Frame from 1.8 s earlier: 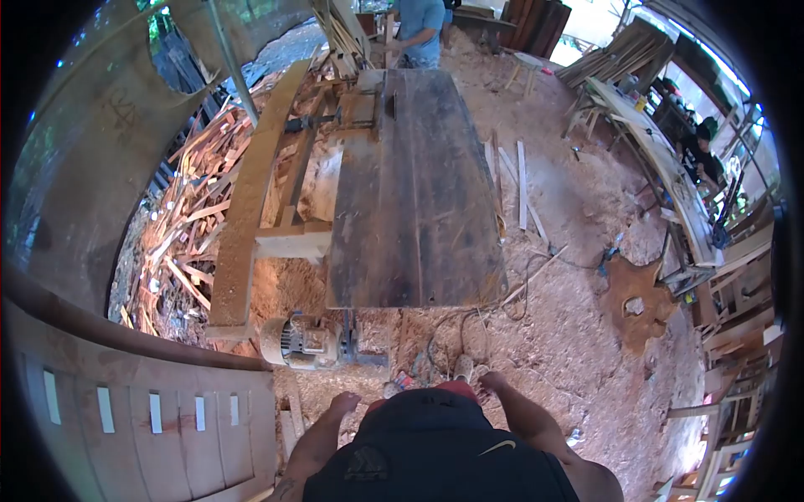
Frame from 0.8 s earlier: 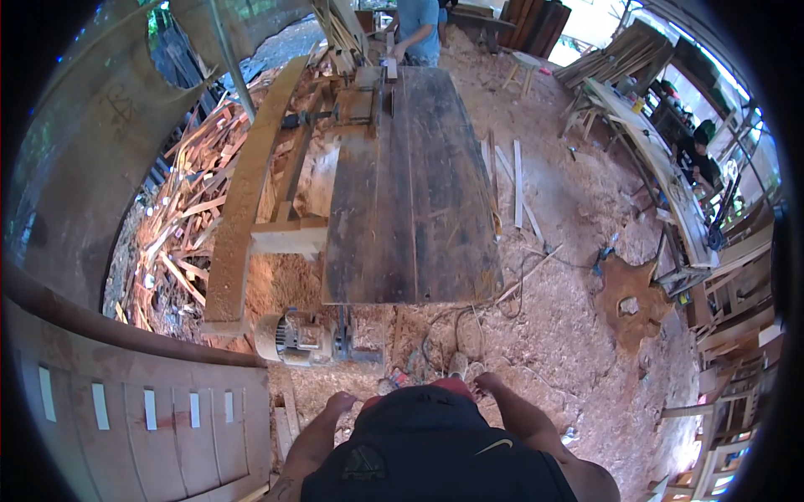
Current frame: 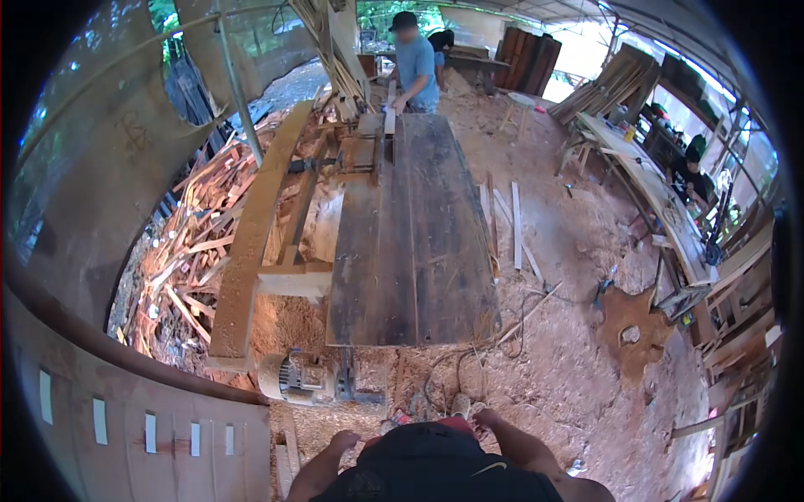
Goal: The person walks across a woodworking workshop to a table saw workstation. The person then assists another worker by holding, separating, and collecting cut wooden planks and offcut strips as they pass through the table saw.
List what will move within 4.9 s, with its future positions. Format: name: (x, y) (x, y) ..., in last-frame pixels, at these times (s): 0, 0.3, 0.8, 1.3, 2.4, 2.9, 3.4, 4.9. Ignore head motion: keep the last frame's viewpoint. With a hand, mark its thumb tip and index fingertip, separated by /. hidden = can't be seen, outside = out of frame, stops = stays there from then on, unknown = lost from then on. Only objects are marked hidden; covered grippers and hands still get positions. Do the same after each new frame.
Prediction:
pale wooden plank: (391, 110) (391, 110) (391, 110) (391, 110) (391, 110) (391, 110) (391, 110) (415, 125)
left hand: (360, 436)/(355, 443) (360, 434)/(355, 442) (359, 431)/(353, 440) (359, 432)/(354, 441) (359, 434)/(354, 443) (360, 424)/(358, 428) (372, 319)/(370, 309) (393, 207)/(386, 200)
right hand: (472, 418)/(473, 420) (472, 417)/(473, 420) (472, 417)/(474, 418) (470, 417)/(471, 419) (468, 418)/(470, 420) (472, 419)/(473, 422) (476, 406)/(476, 405) (493, 397)/(491, 403)

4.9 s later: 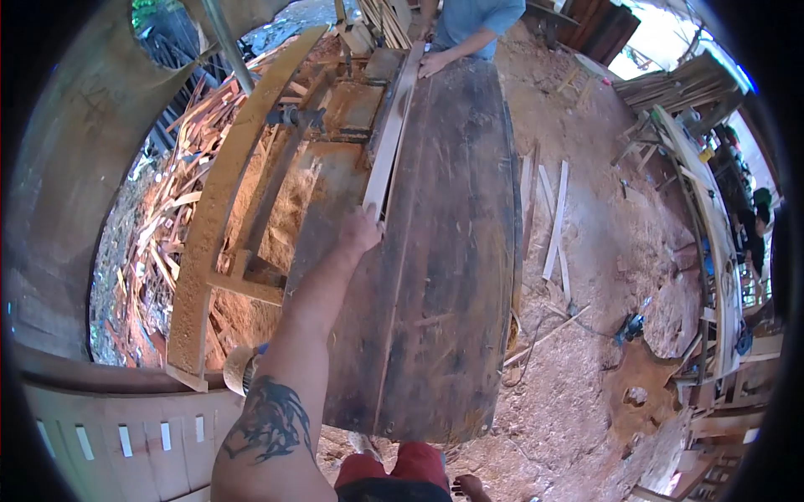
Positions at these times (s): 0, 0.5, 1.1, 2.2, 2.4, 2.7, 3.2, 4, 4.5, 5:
pale wooden plank: (392, 129) (384, 135) (362, 165) (302, 231) (300, 233) (296, 246) (285, 283) (246, 423) (285, 501) outside
thin wooden offcut strip: (400, 151) (400, 151) (400, 151) (375, 213) (376, 209) (378, 213) (380, 226) (387, 264) (510, 351) (548, 450)
left hand: (379, 222)/(371, 206) (375, 246)/(366, 224) (365, 285)/(357, 261) (351, 348)/(341, 323) (351, 351)/(341, 327) (351, 358)/(341, 334) (349, 382)/(337, 358) (333, 450)/(322, 430) (325, 494)/(313, 475) (327, 476)/(305, 453)
right hand: (456, 476)/(454, 477) (461, 471)/(457, 472) (445, 479)/(443, 479) (369, 318)/(385, 299) (366, 326)/(383, 309) (364, 334)/(379, 316) (361, 358)/(378, 333) (367, 413)/(383, 397) (454, 482)/(467, 472) outside

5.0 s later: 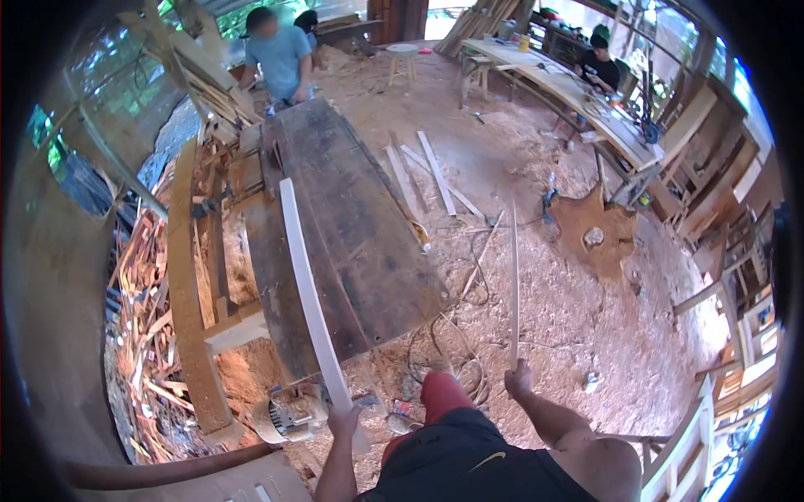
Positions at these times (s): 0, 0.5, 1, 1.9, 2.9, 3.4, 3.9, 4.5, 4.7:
pale wooden plank: (308, 295) (369, 281) (457, 202) (402, 174) stops
thin wooden offcut strip: (515, 286) (557, 282) (555, 282) (524, 193) (464, 184) stops
left hand: (359, 410)/(333, 403) (400, 434)/(379, 429) (477, 266)/(462, 268) (447, 384)/(437, 386) (360, 427)/(355, 428) (341, 403)/(338, 402) (311, 345)/(310, 344) (288, 270)/(286, 269) (289, 261)/(286, 260)
right hand: (511, 371)/(517, 362) (541, 359)/(547, 355) (556, 364)/(559, 358) (540, 251)/(549, 237) (477, 377)/(479, 377) (425, 316)/(425, 313) (398, 303)/(398, 303) (385, 288)/(385, 288) (385, 288)/(385, 288)

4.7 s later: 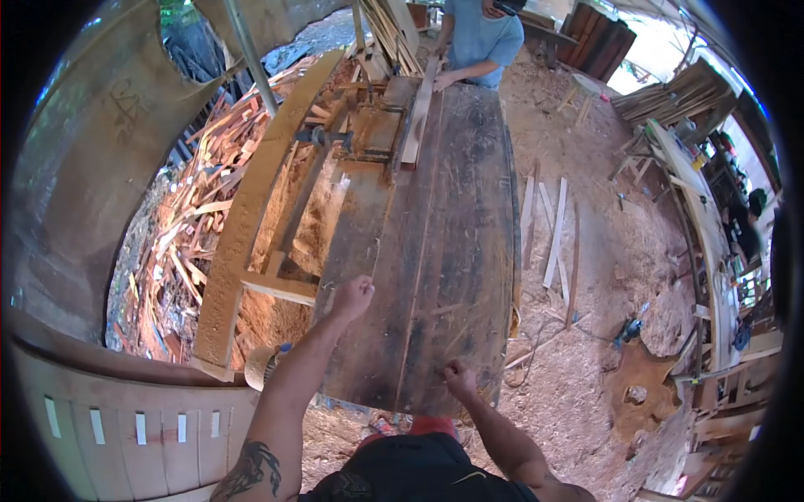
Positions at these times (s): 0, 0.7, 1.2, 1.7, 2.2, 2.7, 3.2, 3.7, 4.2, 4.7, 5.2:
pale wooden plank: (420, 113) (420, 113) (420, 113) (409, 156) (409, 165) (406, 173) (401, 192) (399, 204) (399, 209) (396, 222) (392, 242)
thin wooden offcut strip: hidden hidden hidden hidden hidden hidden (405, 197) (406, 204) (408, 211) (407, 222) (400, 248)
left hand: (372, 287)/(369, 281) (384, 255)/(379, 244) (393, 234)/(389, 219) (397, 232)/(397, 219) (391, 253)/(392, 241) (388, 277)/(386, 263) (382, 308)/(380, 291) (382, 317)/(378, 305) (390, 294)/(380, 268) (386, 315)/(375, 287) (380, 346)/(368, 318)
right hand: (449, 369)/(448, 366) (448, 372)/(447, 371) (447, 374)/(445, 373) (446, 373)/(445, 372) (446, 371)/(445, 371) (441, 348)/(440, 347) (407, 287)/(411, 281) (390, 281)/(406, 271) (393, 285)/(408, 264) (390, 308)/(406, 280) (384, 336)/(402, 307)

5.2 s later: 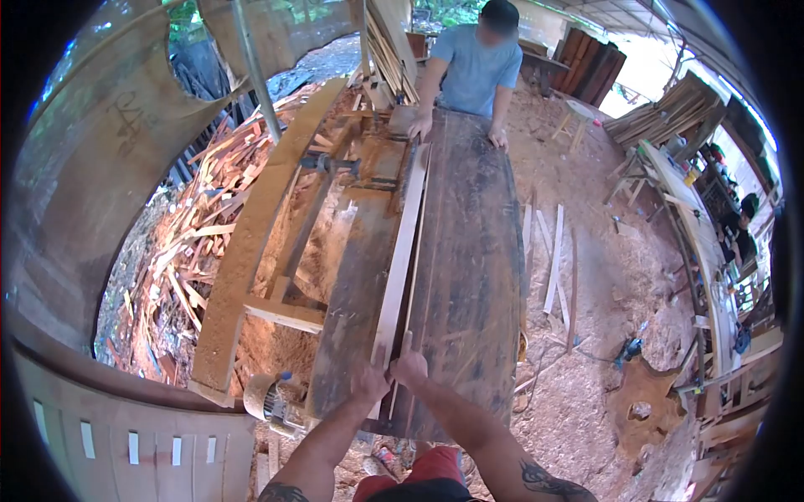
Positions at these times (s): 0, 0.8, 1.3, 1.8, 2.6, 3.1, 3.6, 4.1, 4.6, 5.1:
pale wooden plank: (398, 270) (379, 345) (360, 356) (451, 318) (530, 252) stops
thin wooden offcut strip: (413, 274) (486, 378) (581, 424) (576, 301) stops
left hand: (391, 372)/(380, 345) (355, 493)/(333, 472) outside/(321, 493) (447, 471)/(433, 455) (599, 370)/(594, 341) (491, 471)/(491, 462) (379, 479)/(376, 470) (340, 485)/(338, 477) (348, 448)/(342, 443) (305, 405)/(303, 398)
right hand: (395, 363)/(414, 334) (460, 453)/(466, 443) (547, 463)/(556, 454) (578, 423)/(592, 419) (528, 499)/(530, 496) (516, 488)/(519, 484) (498, 463)/(500, 459) (483, 461)/(485, 459) (468, 391)/(470, 388) (469, 380)/(466, 376)

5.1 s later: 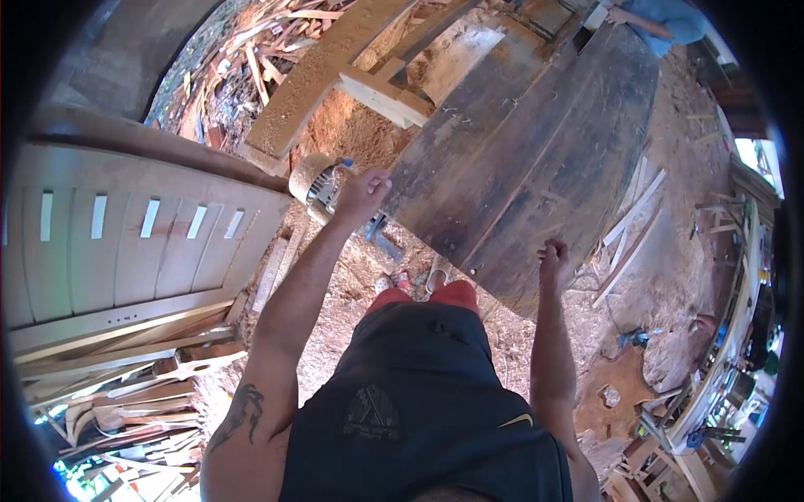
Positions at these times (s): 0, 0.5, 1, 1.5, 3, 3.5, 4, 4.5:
pale wooden plank: (597, 16) (597, 16) (597, 16) (597, 16) (597, 16) (597, 16) (588, 43) (585, 49)
left hand: (390, 184)/(387, 176) (422, 205)/(421, 196) (442, 225)/(439, 202) (441, 234)/(438, 209) (467, 187)/(463, 167) (537, 106)/(541, 89) (547, 101)/(552, 91) (536, 121)/(553, 108)
right hand: (550, 246)/(549, 240) (554, 240)/(552, 237) (530, 247)/(542, 233) (521, 257)/(543, 236) (524, 259)/(541, 236) (528, 258)/(544, 234) stops

